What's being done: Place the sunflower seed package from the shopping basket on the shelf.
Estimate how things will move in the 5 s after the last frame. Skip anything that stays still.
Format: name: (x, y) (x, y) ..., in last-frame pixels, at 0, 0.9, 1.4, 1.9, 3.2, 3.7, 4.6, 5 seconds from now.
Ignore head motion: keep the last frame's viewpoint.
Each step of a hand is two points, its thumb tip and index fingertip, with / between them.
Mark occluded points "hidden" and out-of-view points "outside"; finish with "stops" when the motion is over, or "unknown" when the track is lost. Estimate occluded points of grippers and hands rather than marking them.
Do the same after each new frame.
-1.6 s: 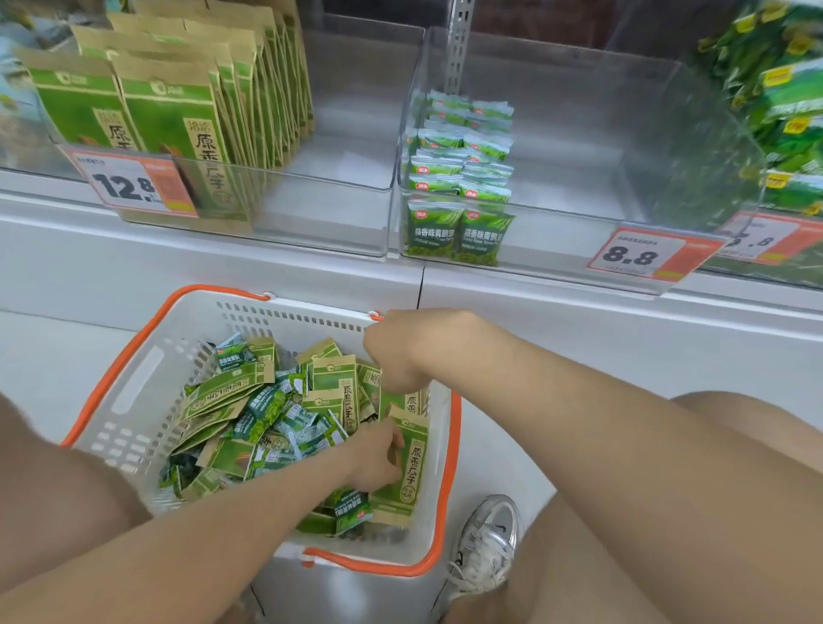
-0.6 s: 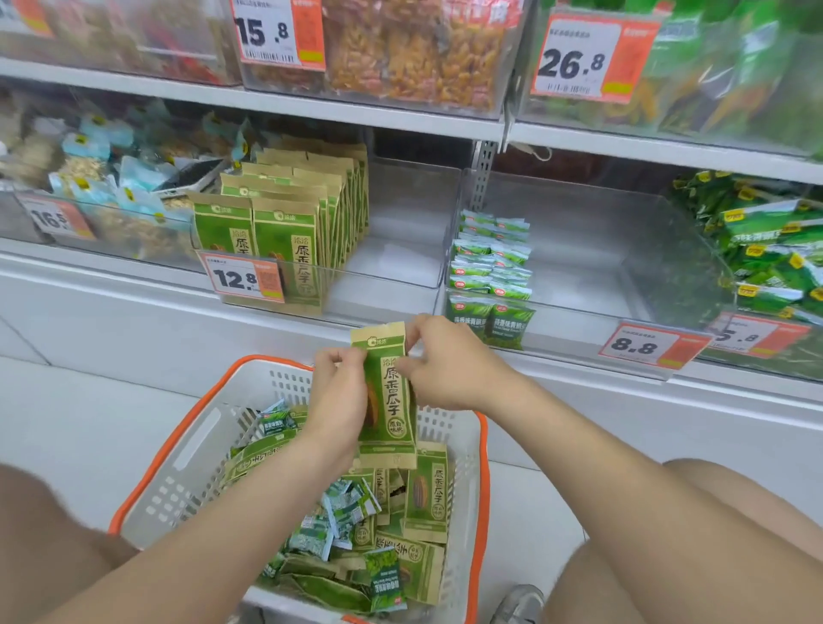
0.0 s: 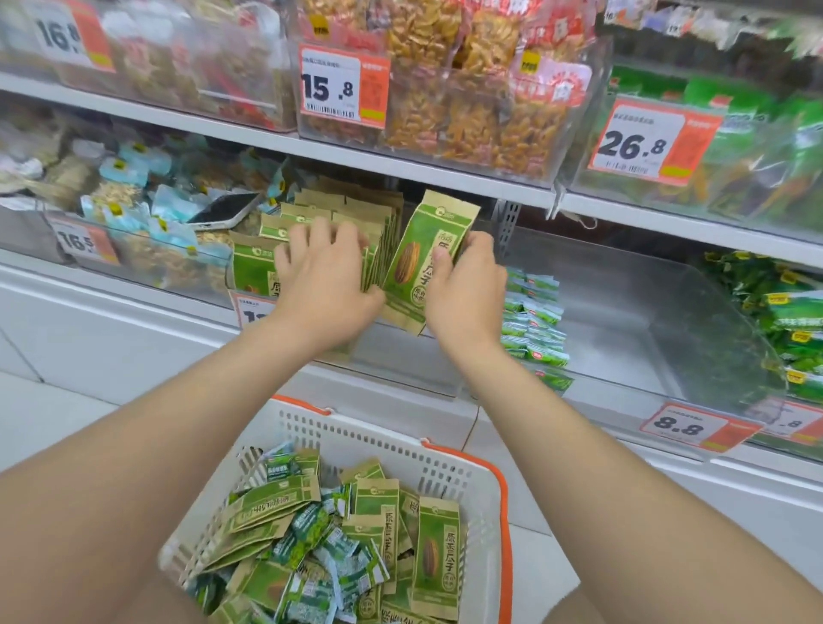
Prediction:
green and tan sunflower seed package: (427, 257) (421, 239) (419, 229) (423, 223) stops
green and tan sunflower seed package: (378, 504) (378, 504) (378, 504) (378, 504) (346, 447) (379, 362) (415, 252) (411, 252)
left hand: (378, 286)/(362, 244) (369, 280)/(352, 245) (374, 279)/(362, 231) (336, 455)/(319, 444) (329, 412)/(329, 396) (354, 322)/(345, 322) (369, 300)/(348, 245) (369, 301)/(348, 246)
right hand: (447, 245)/(460, 247) (435, 246)/(456, 233) (409, 266)/(418, 255) (378, 415)/(388, 414) (349, 401)/(335, 391) (396, 318)/(391, 319) (425, 247)/(444, 236) (425, 251)/(452, 238)

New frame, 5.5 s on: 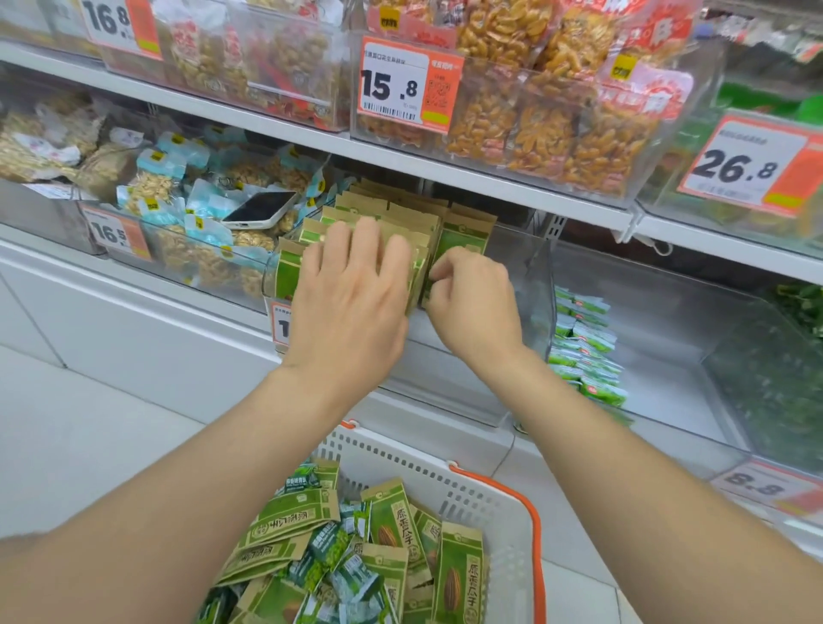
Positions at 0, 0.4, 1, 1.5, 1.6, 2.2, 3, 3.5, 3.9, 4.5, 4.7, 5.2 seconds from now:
green and tan sunflower seed package: (459, 244) (448, 336) (448, 336) (448, 336) (448, 336) (448, 336) (448, 336) hidden hidden hidden hidden hidden
green and tan sunflower seed package: (289, 517) (290, 517) (290, 516) (362, 486) (381, 493) (433, 422) (455, 291) (434, 310) (454, 266) (453, 251) (454, 256) (457, 267)
left hand: (380, 296)/(384, 275) (360, 490)/(360, 475) (298, 575)/(316, 526) (347, 479)/(354, 471) (368, 473)/(366, 468) (446, 413)/(434, 402) (421, 334)/(405, 250) (429, 328)/(402, 256) (429, 331)/(402, 261) (430, 331)/(403, 258) (428, 333)/(401, 251) (370, 355)/(371, 346)
right hand: (453, 286)/(434, 280) (420, 491)/(426, 493) (424, 568)/(423, 576) (433, 515)/(436, 531) (439, 497)/(446, 509) (448, 404)/(455, 396) (460, 285)/(483, 289) (431, 313)/(442, 305) (462, 281)/(486, 266) (437, 266)/(485, 265) (437, 273)/(468, 279) (413, 345)/(408, 352)

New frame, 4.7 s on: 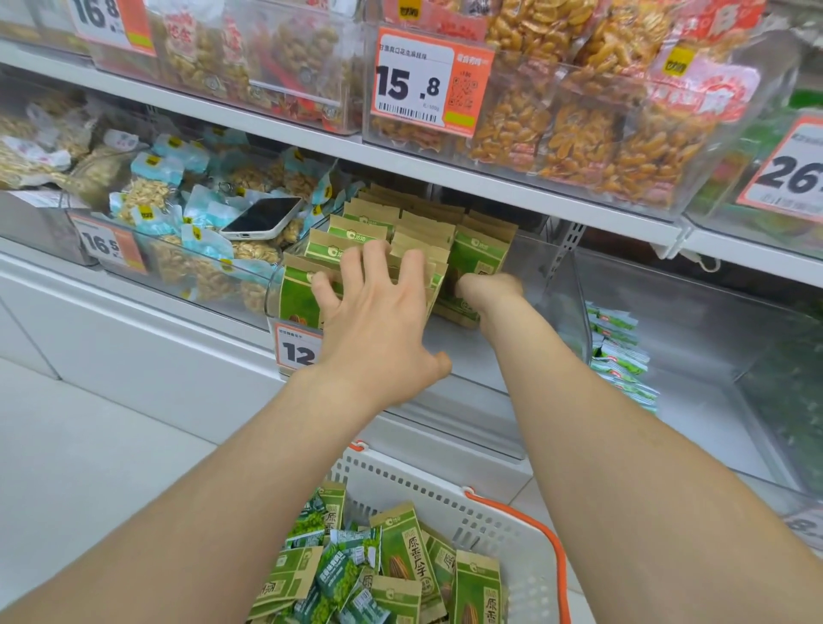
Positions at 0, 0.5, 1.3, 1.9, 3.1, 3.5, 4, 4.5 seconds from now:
green and tan sunflower seed package: (287, 578) (287, 578) (321, 553) (349, 532) (484, 286) (469, 282) stops
left hand: (449, 359)/(419, 269) (387, 388)/(389, 379) outside/(293, 605) (305, 497)/(335, 498) (431, 378)/(446, 359) (446, 366)/(448, 362) (448, 379)/(449, 360) (417, 456)/(414, 470)
right hand: (454, 287)/(485, 292) (437, 380)/(430, 386) (412, 597)/(409, 602) (432, 534)/(441, 552) (508, 280)/(525, 273) (495, 289)/(512, 276) (478, 311)/(492, 314) (462, 434)/(468, 442)

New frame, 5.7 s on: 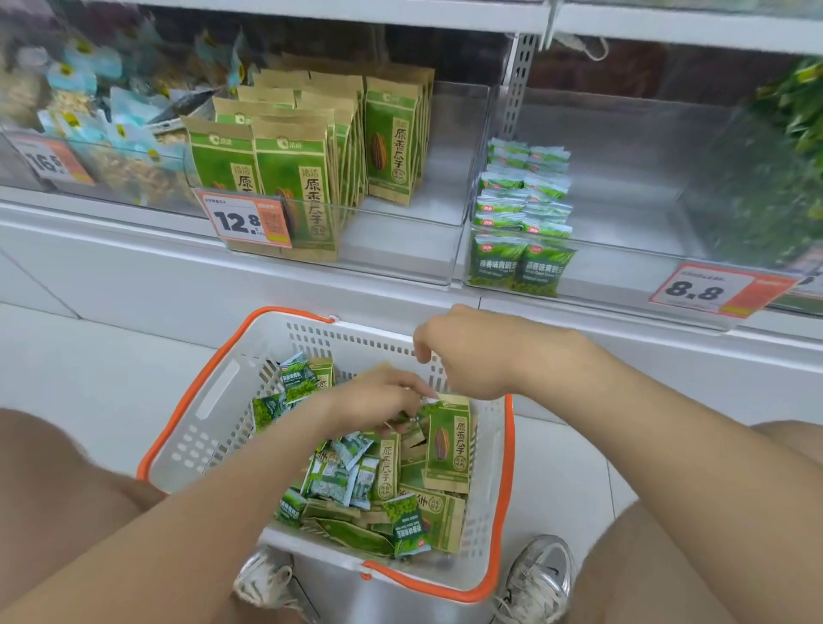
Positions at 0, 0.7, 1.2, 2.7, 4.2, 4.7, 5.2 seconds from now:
small green pea snack packet: (428, 403) (476, 284) (613, 163) hidden (583, 168) stops
small green pea snack packet: (350, 449) (350, 449) (350, 449) (350, 449) (398, 422) (441, 343) (457, 300)
left hand: (413, 405)/(432, 401) (440, 277)/(445, 264) (495, 213)/(514, 186) (517, 189)/(526, 176) (380, 406)/(400, 401) (422, 327)/(430, 321) (433, 247)/(445, 259)
right hand: (445, 364)/(422, 355) (466, 289)/(469, 252) (615, 165)/(631, 162) (609, 161)/(603, 165) (436, 379)/(427, 385) (440, 363)/(450, 336) (451, 302)/(487, 303)

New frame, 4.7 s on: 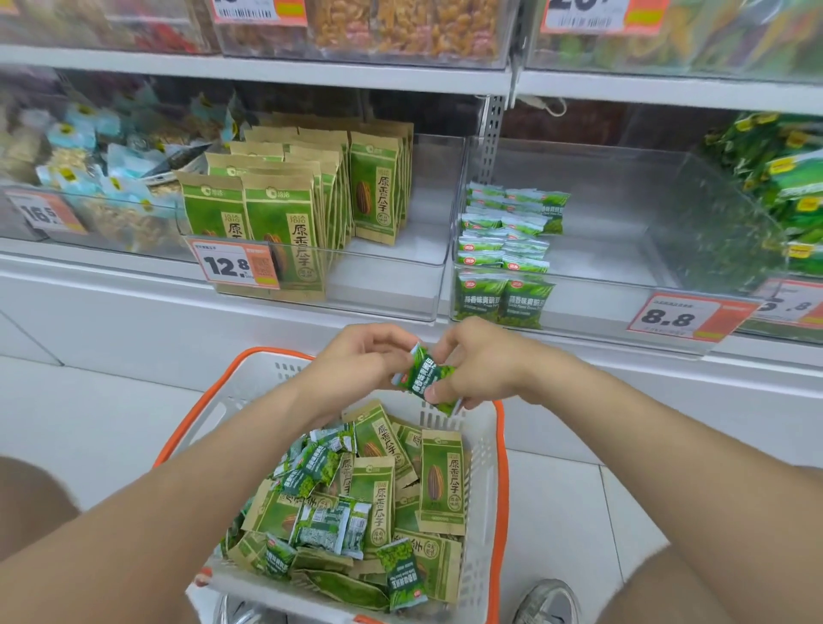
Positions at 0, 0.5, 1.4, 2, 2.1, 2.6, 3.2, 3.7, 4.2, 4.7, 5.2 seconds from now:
small green pea snack packet: (428, 378) (441, 335) (574, 216) (553, 214) (554, 211) (552, 205) (553, 214) (555, 223) stops
small green pea snack packet: (401, 574) (401, 574) (401, 574) (401, 574) (401, 574) (401, 574) (401, 574) (401, 574) (401, 574) (429, 556) (459, 332)
left hand: (409, 363)/(417, 357) (416, 285)/(428, 296) (511, 233)/(525, 232) (513, 239)/(507, 248) (501, 245)/(501, 258) (491, 250)/(502, 260) (502, 246)/(516, 242) (437, 398)/(427, 404) (371, 550)/(423, 545) (403, 556)/(415, 526) (493, 358)/(432, 342)
right hand: (427, 399)/(437, 371) (435, 338)/(470, 337) (590, 221)/(600, 216) (567, 219)/(573, 200) (559, 223)/(566, 202) (570, 218)/(562, 216) (575, 217)/(556, 217) (484, 393)/(487, 396) (432, 453)/(440, 459) (435, 440)/(442, 446) (476, 353)/(498, 344)

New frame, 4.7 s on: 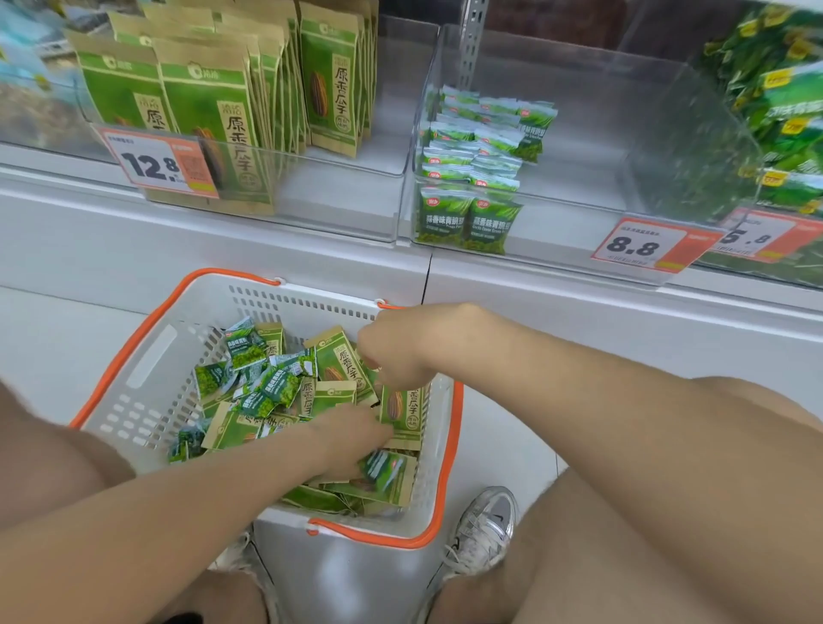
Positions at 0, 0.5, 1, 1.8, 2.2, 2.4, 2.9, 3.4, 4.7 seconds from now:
small green pea snack packet: (382, 468) (413, 248) (456, 172) (550, 129) (532, 141) stops
green and tan sunflower seed package: (334, 396) (334, 396) (334, 396) (334, 396) (334, 396) (334, 396) (334, 396) (334, 396) (367, 322)
left hand: (359, 469)/(372, 443) (450, 280)/(387, 263) (454, 206)/(427, 189) (468, 132)/(453, 151) (475, 134)/(457, 155) (471, 133)/(455, 155) (440, 150)/(445, 145) (378, 335)/(372, 338) (360, 247)/(367, 253)
right hand: (388, 363)/(395, 369) (433, 275)/(457, 266) (449, 183)/(468, 160) (562, 123)/(582, 114) (546, 139)/(564, 125) (547, 145)/(544, 144) (532, 119)/(504, 128) (434, 318)/(435, 326) (360, 279)/(388, 289)

